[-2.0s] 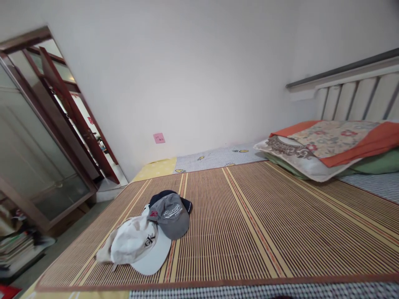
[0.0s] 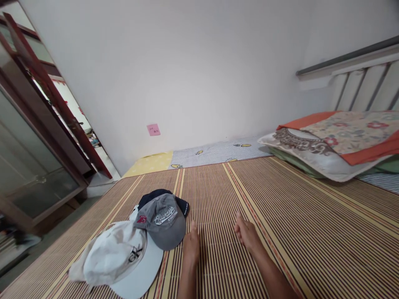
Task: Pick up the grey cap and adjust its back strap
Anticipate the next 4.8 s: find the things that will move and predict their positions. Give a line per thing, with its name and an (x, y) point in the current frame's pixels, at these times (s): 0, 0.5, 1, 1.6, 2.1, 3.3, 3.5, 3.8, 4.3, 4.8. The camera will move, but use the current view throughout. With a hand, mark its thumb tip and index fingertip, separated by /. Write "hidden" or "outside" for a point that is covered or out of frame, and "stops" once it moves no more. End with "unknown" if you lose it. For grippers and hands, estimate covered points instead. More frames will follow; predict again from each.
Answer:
grey baseball cap: (163, 220) (163, 220) (163, 220) (163, 220) (165, 223) (243, 269) (243, 284) outside outside outside
left hand: (195, 219)/(196, 243) (207, 226)/(203, 240) (173, 225)/(176, 240) (183, 235)/(188, 235) (186, 235)/(189, 235) (214, 260)/(218, 254) (212, 275)/(216, 264) outside/(217, 282) outside/(225, 292) outside/(228, 287)
right hand: (237, 211)/(237, 232) (228, 221)/(231, 231) (206, 226)/(209, 233) (189, 216)/(190, 221) (175, 211)/(177, 209) (271, 253)/(260, 251) (275, 282)/(259, 272) outside outside outside/(271, 289)

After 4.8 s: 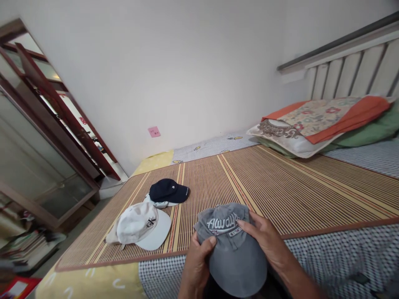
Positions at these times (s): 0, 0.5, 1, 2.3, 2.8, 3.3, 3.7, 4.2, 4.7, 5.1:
grey baseball cap: (230, 243) (221, 228) (215, 193) (219, 225) (221, 227) (222, 224) (219, 220) (221, 225) (223, 221) (220, 219)
left hand: (214, 237)/(210, 218) (197, 213)/(198, 206) (194, 197)/(198, 194) (199, 231)/(199, 229) (211, 221)/(207, 222) (200, 216)/(200, 220) (216, 245)/(220, 231) (211, 250)/(213, 243) (215, 224)/(213, 226) (214, 220)/(213, 225)
right hand: (237, 218)/(230, 211) (229, 208)/(223, 207) (230, 198)/(228, 194) (244, 228)/(239, 230) (242, 225)/(234, 225) (247, 216)/(238, 214) (228, 235)/(222, 231) (231, 220)/(232, 223) (237, 202)/(232, 204) (227, 212)/(228, 218)

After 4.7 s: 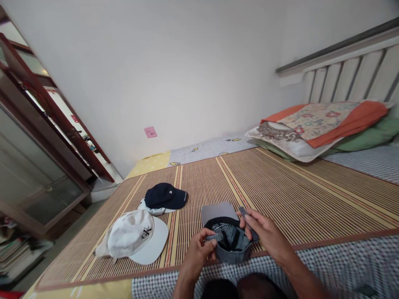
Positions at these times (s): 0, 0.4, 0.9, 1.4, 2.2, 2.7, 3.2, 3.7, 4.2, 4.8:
left hand: (218, 238)/(216, 239) (218, 234)/(216, 238) (220, 237)/(217, 240) (219, 237)/(218, 239) (221, 239)/(219, 242) (222, 243)/(221, 243) (224, 243)/(223, 248) (224, 235)/(222, 243) (225, 235)/(223, 242) (232, 243)/(228, 245)
right hand: (243, 213)/(237, 215) (232, 225)/(232, 230) (224, 232)/(227, 237) (223, 234)/(226, 239) (227, 241)/(229, 246) (230, 243)/(228, 246) (229, 242)/(227, 246) (227, 233)/(224, 235) (227, 237)/(225, 240) (231, 226)/(232, 231)

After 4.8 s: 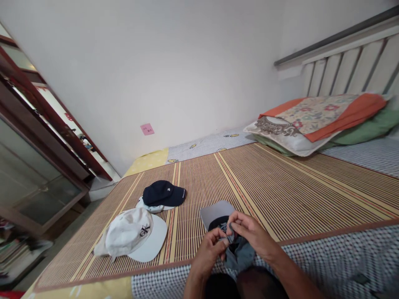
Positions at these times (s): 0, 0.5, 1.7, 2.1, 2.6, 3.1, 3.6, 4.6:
left hand: (231, 239)/(227, 241) (236, 240)/(235, 240) (238, 231)/(233, 237) (237, 233)/(235, 238) (237, 233)/(234, 239) (231, 230)/(233, 237) (233, 234)/(234, 238) (234, 230)/(230, 235)
right hand: (229, 222)/(231, 227) (234, 224)/(233, 226) (242, 231)/(240, 235) (241, 232)/(240, 235) (237, 233)/(239, 237) (239, 231)/(239, 236) (237, 232)/(236, 236) (236, 233)/(235, 240)

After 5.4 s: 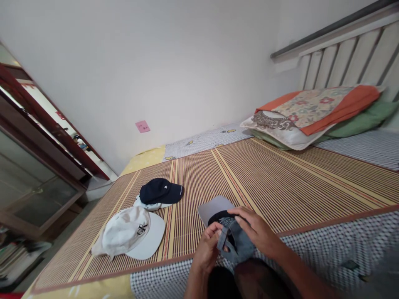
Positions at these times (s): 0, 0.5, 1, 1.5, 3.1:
right hand: (236, 218)/(228, 216) (234, 220)/(231, 225) (238, 218)/(236, 224) (240, 217)/(239, 224) (259, 257)/(257, 264)

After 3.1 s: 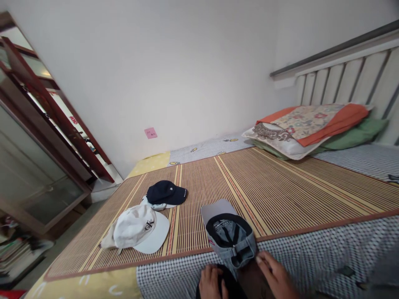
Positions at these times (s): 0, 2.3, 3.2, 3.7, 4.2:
grey baseball cap: (229, 234) (229, 234) (224, 210) (224, 209) (222, 212)
right hand: (257, 253)/(255, 261) (246, 203)/(245, 206) (226, 185)/(228, 191) (225, 182)/(222, 188) (224, 186)/(222, 188)

